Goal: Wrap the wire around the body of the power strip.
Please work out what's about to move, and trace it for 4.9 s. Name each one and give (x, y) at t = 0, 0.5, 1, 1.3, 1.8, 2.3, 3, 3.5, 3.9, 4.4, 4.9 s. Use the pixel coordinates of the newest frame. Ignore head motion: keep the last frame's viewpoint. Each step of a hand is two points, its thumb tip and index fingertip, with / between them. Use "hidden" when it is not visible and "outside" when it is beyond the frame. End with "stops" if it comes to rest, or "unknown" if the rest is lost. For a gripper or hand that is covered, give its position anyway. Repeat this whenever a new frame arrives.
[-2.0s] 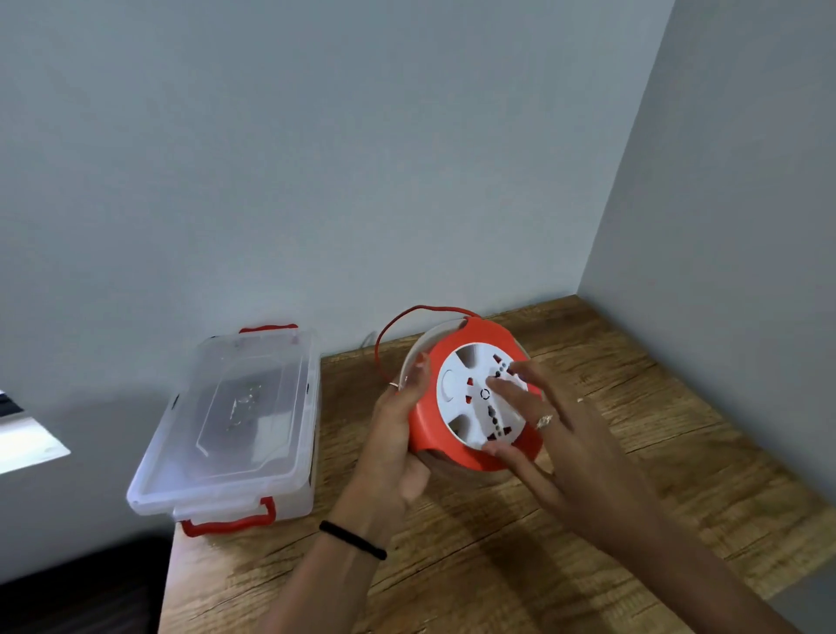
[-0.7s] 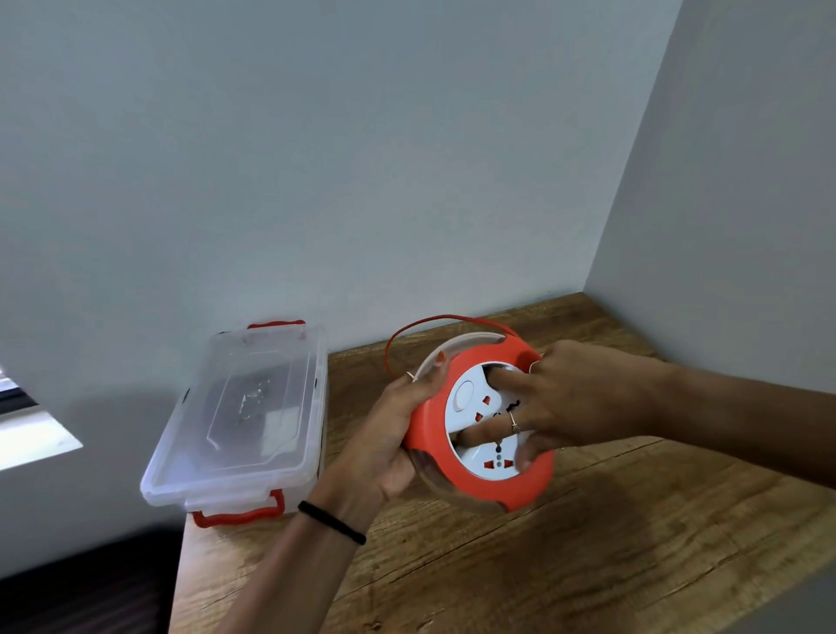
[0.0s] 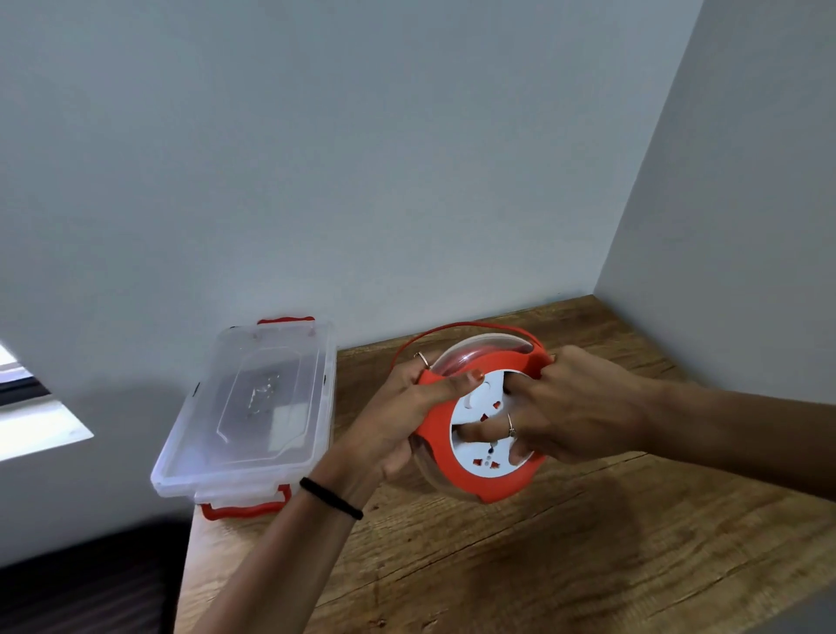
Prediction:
round red and white power strip reel: (481, 418) (470, 390) (481, 413) (486, 415) (479, 419) (470, 421) (471, 417) (471, 420) (487, 430) (481, 436) (448, 423)
left hand: (484, 384)/(483, 362) (453, 347)/(458, 331) (459, 377)/(451, 364) (483, 396)/(468, 372) (450, 389)/(441, 382) (444, 384)/(439, 376) (449, 381)/(443, 372) (456, 394)/(449, 377) (497, 433)/(476, 394) (467, 420)/(465, 403) (410, 395)/(417, 394)
right hand: (520, 453)/(457, 418) (465, 426)/(441, 351) (450, 411)/(481, 360) (487, 389)/(490, 400) (517, 404)/(530, 390) (472, 456)/(460, 375) (455, 439)/(460, 361) (452, 421)/(486, 377) (495, 422)/(482, 451) (477, 433)/(471, 447) (493, 404)/(516, 371)

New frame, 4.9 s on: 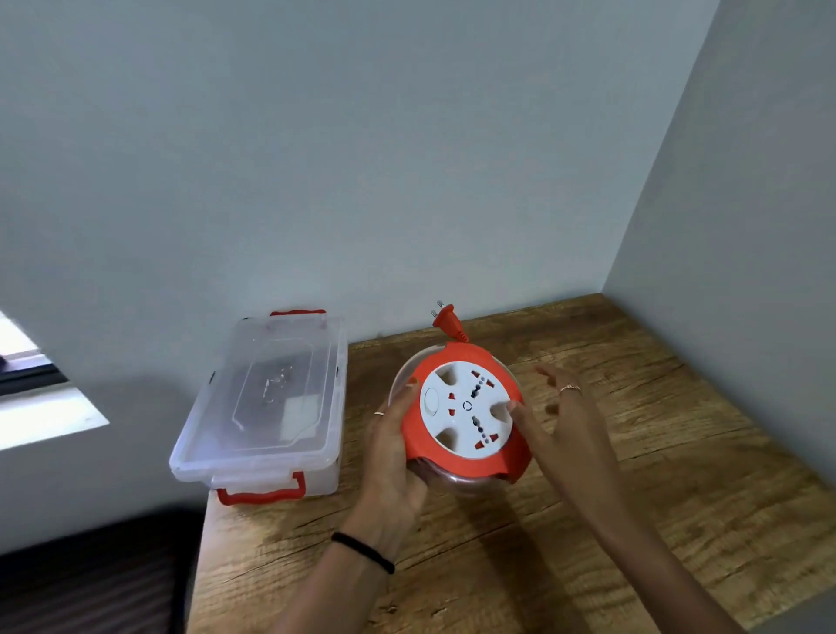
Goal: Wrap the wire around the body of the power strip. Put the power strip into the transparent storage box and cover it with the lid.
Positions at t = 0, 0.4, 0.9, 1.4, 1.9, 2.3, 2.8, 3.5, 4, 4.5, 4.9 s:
round red and white power strip reel: (462, 414) (462, 433) (452, 454) (457, 460) (446, 466) stops
transparent storage box with red latches: (269, 416) (269, 416) (269, 416) (269, 416) (269, 416) (269, 416) (302, 436) (311, 474) (310, 480) (293, 459) (284, 467)
transparent plastic lid: (268, 392) (268, 392) (268, 392) (268, 392) (268, 392) (268, 392) (305, 412) (304, 452) (303, 456) (282, 439) (277, 387)
left hand: (423, 386)/(429, 386) (421, 403)/(433, 410) (412, 432)/(400, 427) (414, 440)/(396, 447) (315, 379)/(322, 372) (218, 375)/(200, 365) (249, 399)/(263, 399) (205, 524)/(242, 515) (311, 581)/(321, 558) (256, 551)/(261, 517) (247, 549)/(258, 510)
right hand: (505, 397)/(528, 365) (486, 413)/(497, 401) (472, 435)/(482, 426) (477, 440)/(486, 436) (401, 380)/(420, 360) (324, 359)/(328, 349) (362, 367)/(354, 373) (329, 461)/(328, 432) (379, 529)/(359, 490) (336, 523)/(342, 495) (325, 434)/(339, 411)

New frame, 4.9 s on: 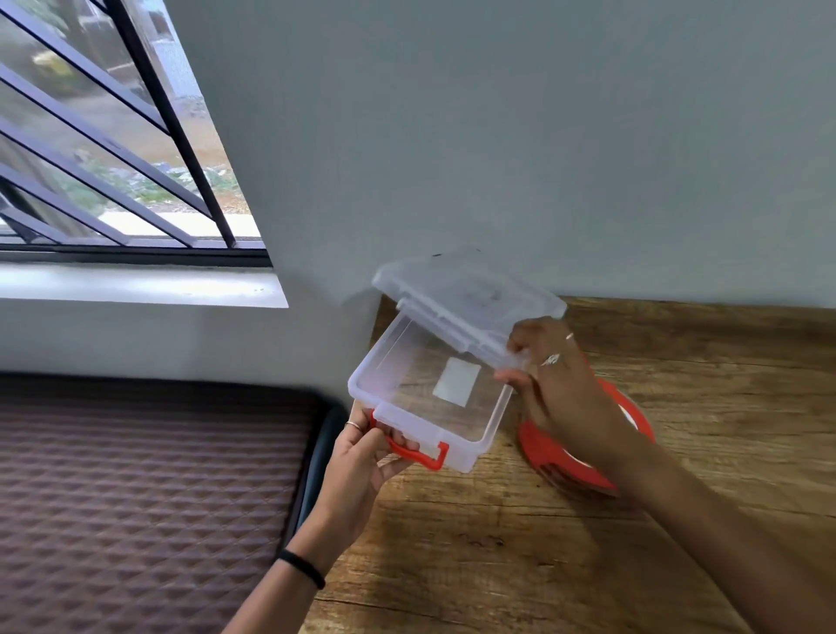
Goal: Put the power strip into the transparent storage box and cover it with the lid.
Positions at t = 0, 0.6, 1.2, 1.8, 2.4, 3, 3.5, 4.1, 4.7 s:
round red and white power strip reel: (585, 444) (585, 444) (585, 444) (585, 444) (623, 443) (510, 327) (473, 346) (455, 361) (453, 360)
transparent storage box with red latches: (439, 382) (452, 368) (452, 365) (445, 361) stops
transparent plastic lid: (470, 303) (635, 295) (741, 372) (749, 373) stops
left hand: (390, 439)/(404, 411) (399, 439)/(405, 413) (388, 425)/(393, 414) (538, 517)/(536, 528) (615, 461)/(588, 429) (482, 348)/(486, 362) (456, 328)/(467, 353) (435, 326)/(439, 356) (607, 295)/(615, 305)
right hand: (497, 362)/(503, 347) (613, 347)/(631, 332) (691, 425)/(692, 413) (645, 401)/(645, 389) (640, 415)/(638, 415) (523, 289)/(535, 300) (485, 308)/(497, 299) (460, 332)/(474, 316) (586, 318)/(580, 323)

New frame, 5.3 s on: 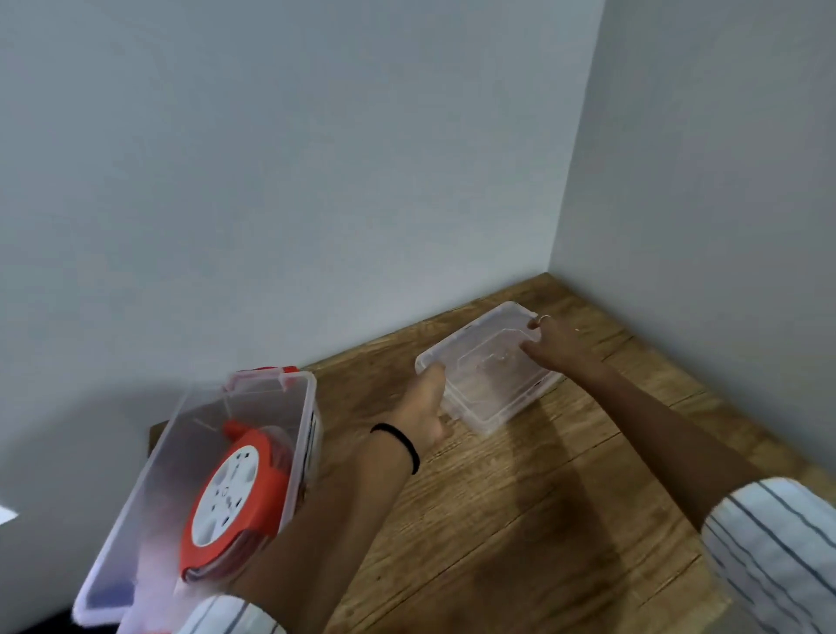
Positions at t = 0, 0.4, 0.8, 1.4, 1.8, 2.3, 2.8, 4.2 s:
transparent storage box with red latches: (209, 503) (209, 503) (209, 503) (209, 503) (209, 503) (209, 503) (209, 503) (235, 508)
transparent plastic lid: (494, 365) (498, 362) (491, 374) (461, 339) (264, 433) (210, 493) (217, 490) (232, 492)
left hand: (451, 370)/(460, 376) (453, 352)/(479, 365) (425, 361)/(438, 382) (385, 372)/(402, 377) (149, 537)/(199, 577) (112, 583)/outside (130, 584)/outside (287, 409)/(236, 366)
right hand: (520, 342)/(530, 327) (550, 337)/(561, 336) (553, 352)/(556, 353) (536, 290)/(526, 302) (321, 317)/(323, 314) (254, 368)/(261, 369) (255, 369)/(260, 364) (264, 367)/(271, 356)

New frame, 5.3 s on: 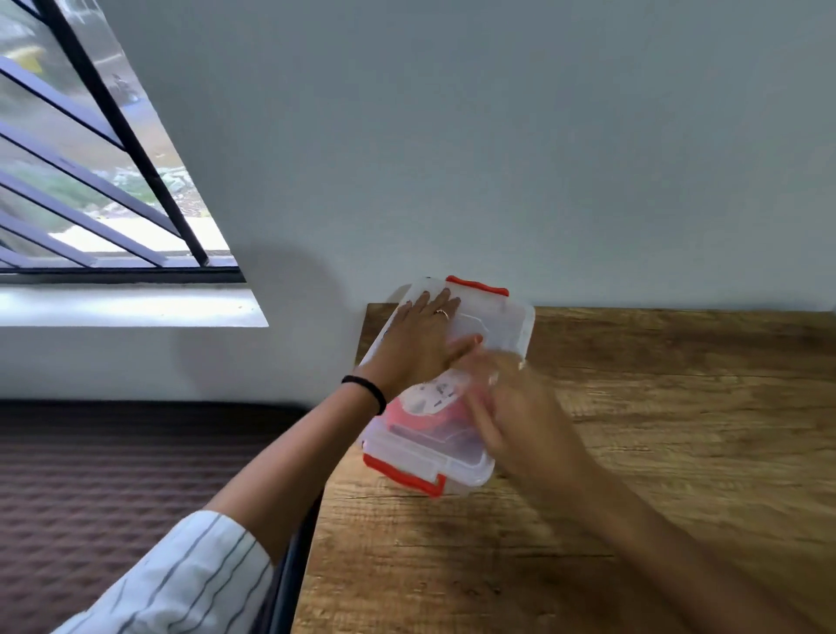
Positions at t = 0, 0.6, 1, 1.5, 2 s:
left hand: (470, 336)/(455, 290) (437, 370)/(432, 327) (439, 373)/(431, 331) (443, 374)/(432, 328) (464, 375)/(444, 341)
right hand: (461, 385)/(453, 368) (428, 469)/(409, 437) (412, 486)/(411, 442) (420, 432)/(413, 424) (564, 347)/(522, 307)

